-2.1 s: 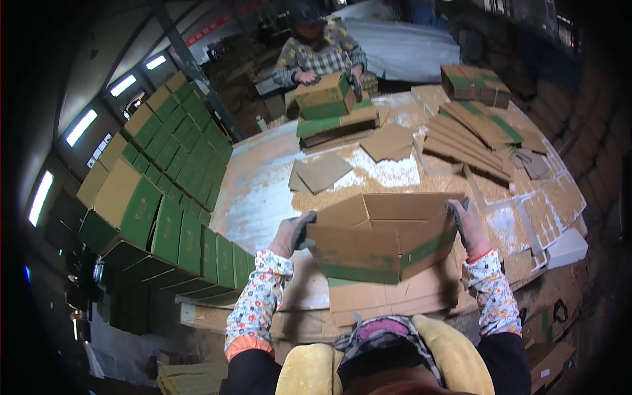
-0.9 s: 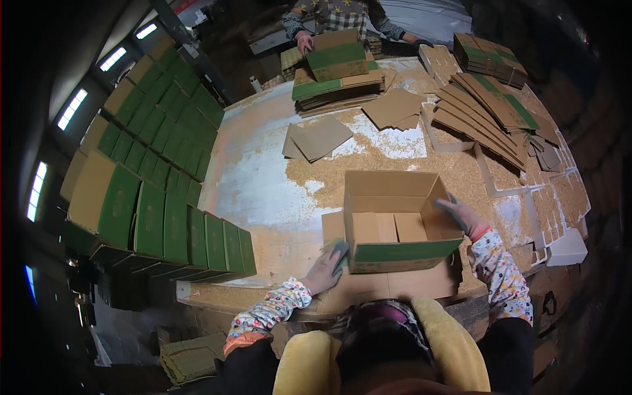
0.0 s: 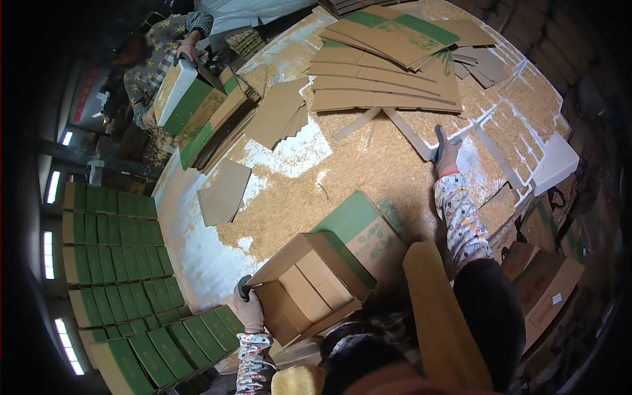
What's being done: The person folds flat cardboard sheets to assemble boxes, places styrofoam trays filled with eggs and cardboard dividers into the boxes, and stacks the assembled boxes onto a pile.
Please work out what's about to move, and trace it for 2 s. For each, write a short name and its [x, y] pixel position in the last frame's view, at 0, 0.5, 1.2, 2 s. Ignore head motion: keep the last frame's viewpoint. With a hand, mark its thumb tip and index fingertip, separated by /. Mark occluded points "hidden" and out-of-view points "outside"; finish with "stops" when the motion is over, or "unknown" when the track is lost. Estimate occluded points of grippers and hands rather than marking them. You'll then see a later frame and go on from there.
green and brown cardboard box: [309, 287] [307, 278] [320, 252] [324, 253]
white foam egg tray with husks: [430, 130] [314, 259] [314, 271] [314, 271]
left hand: [252, 292]/[250, 279] [253, 263]/[250, 257] [249, 250]/[255, 252] [257, 248]/[259, 247]
right hand: [443, 128]/[456, 131] [398, 234]/[388, 202] [430, 267]/[437, 255] [485, 224]/[485, 219]

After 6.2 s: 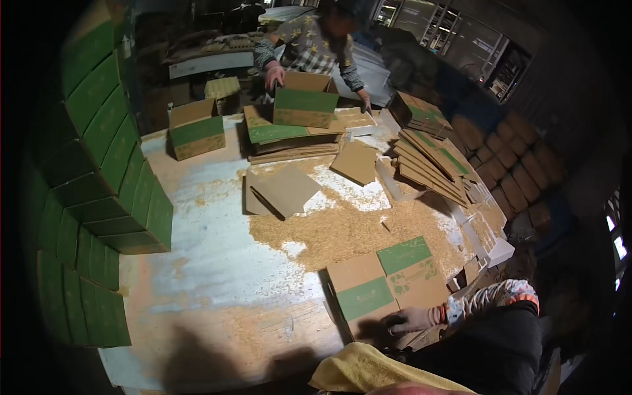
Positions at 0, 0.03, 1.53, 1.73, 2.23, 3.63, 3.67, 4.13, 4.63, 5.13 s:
green and brown cardboard box: [387, 288] [387, 288] [387, 288] [391, 291] [466, 256] [473, 254] [472, 253] [436, 268] [423, 267] [450, 268]
white foam egg tray with husks: hidden hidden hidden hidden hidden hidden hidden [490, 233] [479, 238] [462, 240]
left hand: [275, 367]/[274, 360] [281, 367]/[279, 360] [336, 313]/[328, 318] [358, 310]/[353, 310] [458, 289]/[436, 278] [451, 291]/[446, 272] [445, 300]/[444, 282] [416, 258]/[414, 241] [402, 256]/[394, 243] [427, 228]/[428, 227]
right hand: [389, 335]/[378, 325] [398, 344]/[388, 336] [435, 279]/[432, 278] [430, 281]/[429, 272] [495, 245]/[490, 238] [499, 221]/[482, 222] [503, 214]/[486, 218] [490, 244]/[488, 247] [489, 260]/[490, 251] [488, 233]/[477, 230]

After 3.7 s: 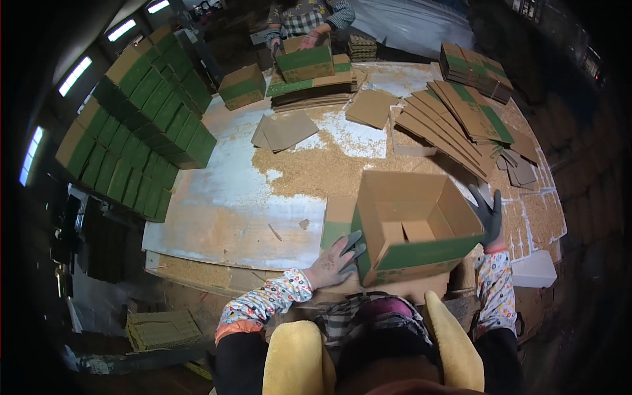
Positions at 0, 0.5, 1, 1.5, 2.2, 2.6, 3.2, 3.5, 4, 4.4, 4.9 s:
green and brown cardboard box: [417, 227] [382, 232] [375, 226] [406, 241] [374, 215] [375, 228] [376, 209] [391, 220] [399, 229] [410, 230] [410, 230]
white foam egg tray with husks: hidden [511, 229] [494, 230] [415, 206] [405, 217] [403, 222] [403, 222] [403, 222] [403, 222] [403, 222] hidden
plain cardboard divider sheet: hidden [528, 172] [528, 172] [528, 172] [528, 172] [523, 166] [522, 188] [476, 170] [449, 115] [407, 221] [404, 232]
plain cardboard divider sheet: hidden hidden hidden hidden hidden hidden [487, 187] [439, 158] [439, 125] [419, 150] [419, 150]
left hand: [350, 265]/[352, 240] [339, 203]/[344, 185] [333, 198]/[331, 183] [374, 177]/[386, 179] [339, 192]/[335, 184] [333, 200]/[328, 194] [329, 190]/[332, 178] [354, 187]/[360, 176] [359, 200]/[356, 190] [377, 213]/[375, 190] [332, 207]/[334, 202]
right hand: [498, 192]/[467, 189] [501, 242]/[504, 248] [494, 266]/[504, 255] [452, 209]/[452, 204] [416, 232]/[422, 209] [509, 177]/[519, 167] [520, 174]/[520, 167] [490, 166]/[498, 158] [484, 137]/[486, 130] [442, 253]/[433, 247] [446, 209]/[446, 194]

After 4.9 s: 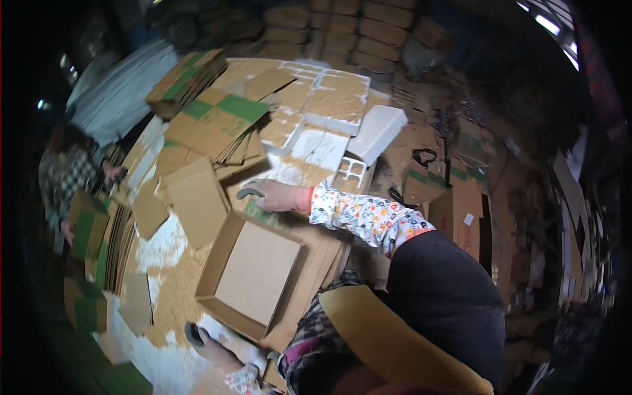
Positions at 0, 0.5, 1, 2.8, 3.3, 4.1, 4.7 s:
green and brown cardboard box: [252, 275] [238, 285] [216, 379] [211, 376] stops
green and brown cardboard box: [306, 262] [306, 262] [306, 262] [252, 239] [259, 262] [253, 290] [257, 299]
plain cardboard divider sheet: [257, 271] [257, 271] [217, 385] [217, 380] stops
left hand: [207, 322]/[205, 315] [247, 324]/[247, 322] [284, 359]/[283, 356] [273, 292]/[238, 275] [224, 291]/[217, 285] [208, 304]/[197, 293] [210, 312]/[197, 301]
right hand: [254, 218]/[243, 206] [250, 260]/[255, 234] [233, 345]/[223, 324] [249, 206]/[242, 173] [279, 244]/[262, 213] [314, 167]/[315, 167] [359, 121]/[354, 125]

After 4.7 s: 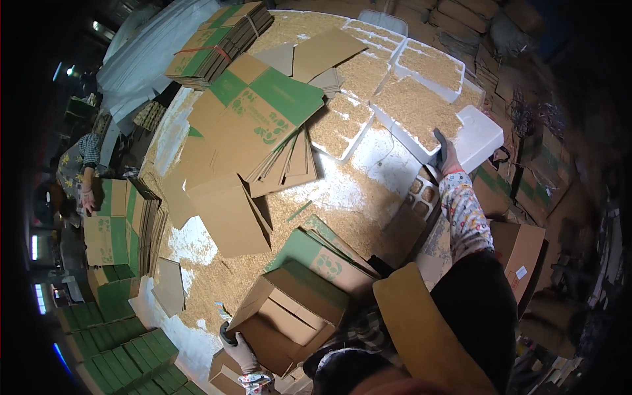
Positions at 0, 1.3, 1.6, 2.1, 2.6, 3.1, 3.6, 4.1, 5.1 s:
green and brown cardboard box: [288, 318] [278, 290] [287, 296] [296, 303] [294, 304] [287, 309] stops
white foam egg tray with husks: [415, 117] [283, 305] [292, 304] [292, 304] [292, 304] [292, 304] hidden hidden hidden
plain cardboard divider sheet: [229, 214] [229, 214] [229, 214] [229, 214] [242, 204] [212, 237] [276, 321] [292, 306] [287, 306]
plain cardboard divider sheet: hidden hidden hidden hidden hidden [225, 192] [273, 224] [221, 159] [238, 211]
left hand: [241, 334]/[228, 323] [227, 307]/[227, 298] [232, 320]/[230, 313] [237, 325]/[234, 319] [234, 311]/[229, 305] [296, 306]/[285, 290] [314, 337]/[296, 321] [318, 303]/[282, 281] [273, 324]/[271, 319]
right hand: [440, 130]/[432, 130] [312, 315]/[309, 298] [369, 230]/[371, 222] [243, 188]/[231, 165] [261, 185]/[265, 181] [215, 236]/[217, 215] [309, 344]/[295, 325] [220, 154]/[212, 125] [294, 294]/[296, 256]

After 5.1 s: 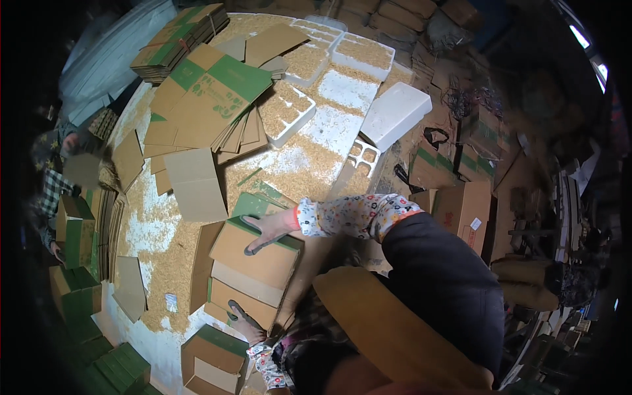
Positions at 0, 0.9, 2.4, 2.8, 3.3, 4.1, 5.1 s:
green and brown cardboard box: [245, 274] [203, 382] [198, 383] stops
green and brown cardboard box: [291, 252] [291, 252] [238, 268] [223, 261] [244, 283] [238, 276] [242, 267]
white foam egg tray with husks: [287, 112] [287, 112] [287, 112] [287, 112] [285, 112] [301, 159] [244, 268]
plain cardboard divider sheet: [247, 284] [211, 377] hidden hidden [202, 394] stops
left hand: [236, 304]/[233, 302] [242, 393]/[239, 392] [224, 305]/[195, 307] [247, 331]/[226, 319] [206, 311]/[190, 305] [192, 305]/[185, 299] [202, 301]/[194, 299]
right hand: [252, 254]/[249, 224] [214, 358]/[209, 340] [230, 261]/[203, 220] [257, 220]/[238, 194] [272, 142]/[290, 140] [347, 174]/[344, 153] [204, 177]/[186, 157]

